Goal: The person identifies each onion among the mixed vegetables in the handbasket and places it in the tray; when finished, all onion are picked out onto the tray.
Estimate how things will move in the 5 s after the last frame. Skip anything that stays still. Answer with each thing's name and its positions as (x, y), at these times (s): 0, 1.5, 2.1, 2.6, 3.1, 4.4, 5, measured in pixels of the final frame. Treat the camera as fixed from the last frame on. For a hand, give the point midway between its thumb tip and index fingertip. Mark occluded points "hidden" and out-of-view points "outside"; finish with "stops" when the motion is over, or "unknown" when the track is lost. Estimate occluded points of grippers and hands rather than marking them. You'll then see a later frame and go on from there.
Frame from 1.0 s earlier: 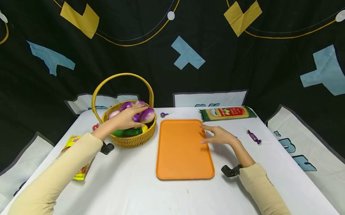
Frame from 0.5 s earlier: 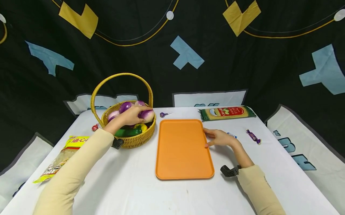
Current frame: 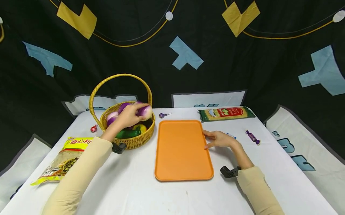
purple and white onion: (144, 112) (168, 127) stops
purple and white onion: (124, 107) (124, 107) (124, 107) (124, 107) (126, 109) (190, 126) (189, 128)
left hand: (144, 111) (168, 124) (141, 112) (128, 104) (124, 107) (189, 125) (188, 123)

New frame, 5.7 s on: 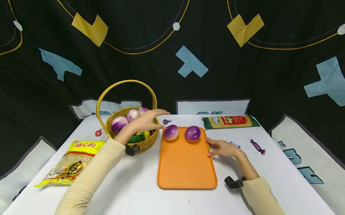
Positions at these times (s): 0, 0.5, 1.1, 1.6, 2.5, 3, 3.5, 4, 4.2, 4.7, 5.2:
purple and white onion: (143, 111) (143, 111) (145, 114) (146, 113) (150, 112) (166, 133) (173, 145) (168, 148) stops
left hand: (164, 120) (155, 117) (146, 110) (145, 110) (147, 112) (162, 133) (170, 143) (164, 140) (160, 137) (140, 128) (125, 124)

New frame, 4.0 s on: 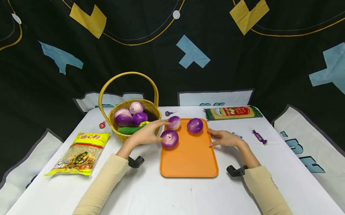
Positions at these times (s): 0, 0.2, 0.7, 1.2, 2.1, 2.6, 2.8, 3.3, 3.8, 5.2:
purple and white onion: (124, 120) (124, 120) (125, 118) (126, 117) (148, 116) (187, 133) (189, 136) (189, 135) (185, 131) (185, 131)
left hand: (165, 132) (161, 130) (142, 120) (127, 117) (145, 114) (184, 131) (188, 133) (187, 132) (162, 123) (138, 118)

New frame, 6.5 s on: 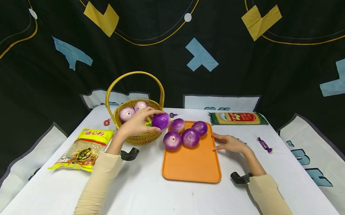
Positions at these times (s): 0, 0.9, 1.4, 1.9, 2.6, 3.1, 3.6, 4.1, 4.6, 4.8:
deep purple onion: (161, 121) (194, 151) stops
large pale purple onion: (127, 115) (127, 115) (127, 115) (127, 115) (127, 115) (127, 115) (129, 115) (129, 118) (129, 118) (135, 113)
left hand: (158, 122) (193, 150) (187, 143) (170, 125) (148, 114) (134, 112) (129, 111) (128, 114) (130, 114) (135, 110)

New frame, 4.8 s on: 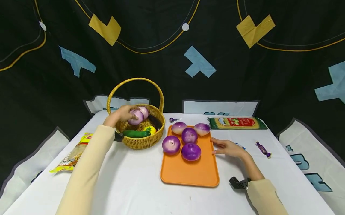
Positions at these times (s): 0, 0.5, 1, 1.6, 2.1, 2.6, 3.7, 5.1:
large pale purple onion: (135, 117) (151, 127) (174, 157) stops
pale purple onion: (143, 112) (143, 112) (143, 112) (143, 112) (143, 112) (143, 112) (142, 118) (186, 148)
left hand: (135, 114) (149, 123) (175, 154) (172, 149) (157, 133) (141, 109) (140, 115) (183, 149)

